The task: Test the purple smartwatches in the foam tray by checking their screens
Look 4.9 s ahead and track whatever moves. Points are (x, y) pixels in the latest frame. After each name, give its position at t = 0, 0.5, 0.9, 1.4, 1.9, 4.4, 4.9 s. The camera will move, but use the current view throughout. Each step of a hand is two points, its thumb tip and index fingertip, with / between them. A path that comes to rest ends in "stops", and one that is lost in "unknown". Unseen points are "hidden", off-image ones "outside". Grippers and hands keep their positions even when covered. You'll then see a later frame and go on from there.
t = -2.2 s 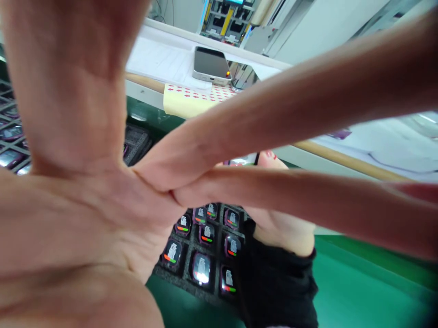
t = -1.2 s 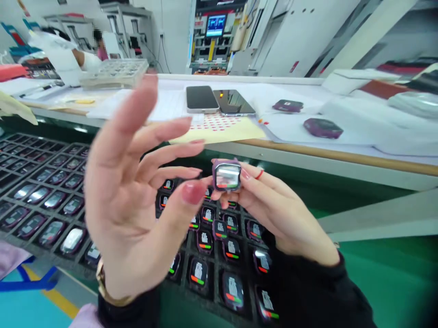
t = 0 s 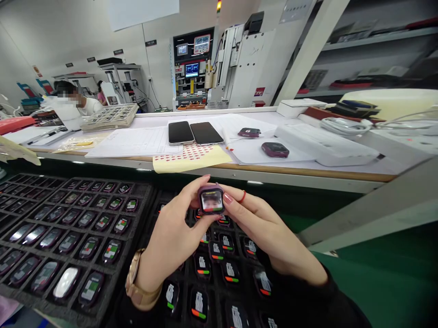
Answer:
purple smartwatch: (211, 200) (212, 199) (212, 199) (213, 202) (215, 201) (243, 229) (242, 229)
left hand: (216, 212)/(212, 177) (207, 212)/(209, 179) (207, 213)/(209, 179) (203, 214)/(208, 179) (207, 214)/(210, 178) unknown
right hand: (221, 194)/(204, 181) (210, 211)/(197, 186) (209, 204)/(196, 189) (206, 212)/(196, 187) (209, 203)/(196, 189) (236, 234)/(236, 218) (235, 234)/(236, 218)

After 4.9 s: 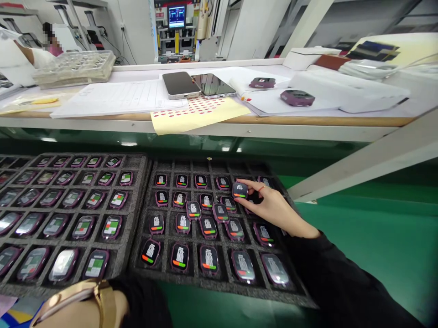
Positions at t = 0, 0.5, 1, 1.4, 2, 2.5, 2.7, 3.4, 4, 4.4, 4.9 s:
right hand: (238, 195)/(236, 180) (243, 195)/(234, 187) (253, 281)/(237, 277) (253, 289)/(241, 289) (236, 306)/(221, 287) (237, 306)/(224, 293) (246, 309)/(232, 298) (276, 315)/(266, 286) (333, 314)/(323, 289) (321, 309)/(305, 289) (342, 275)/(319, 247)

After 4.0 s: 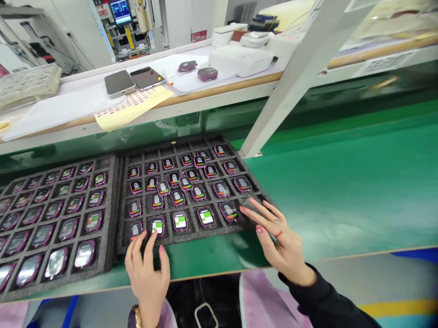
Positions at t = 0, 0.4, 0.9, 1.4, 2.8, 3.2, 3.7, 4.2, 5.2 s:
left hand: (158, 246)/(155, 233) (156, 246)/(153, 235) (153, 245)/(152, 237) (153, 245)/(152, 237) (150, 249)/(155, 240) (150, 254)/(157, 243) (145, 259)/(153, 247) (137, 258)/(137, 244) (135, 259)/(142, 247)
right hand: (257, 225)/(244, 211) (251, 226)/(236, 215) (263, 199)/(248, 186) (258, 194)/(245, 179) (187, 212)/(172, 199) (164, 216)/(152, 204) (146, 220)/(137, 210) (141, 219)/(129, 210) (141, 223)/(127, 212)

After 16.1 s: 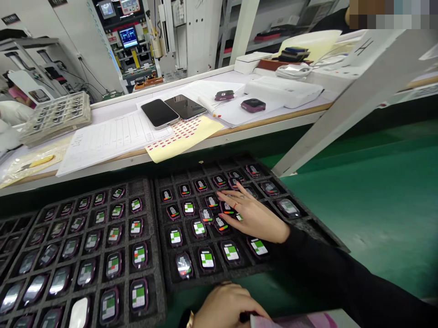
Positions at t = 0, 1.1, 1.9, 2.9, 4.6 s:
left hand: outside/(270, 322) outside/(268, 322) (260, 326)/(267, 320) outside/(266, 325) outside/(262, 317)
right hand: (222, 211)/(213, 194) (245, 207)/(231, 198) (234, 222)/(221, 212) (273, 198)/(258, 190) (278, 171)/(260, 169)

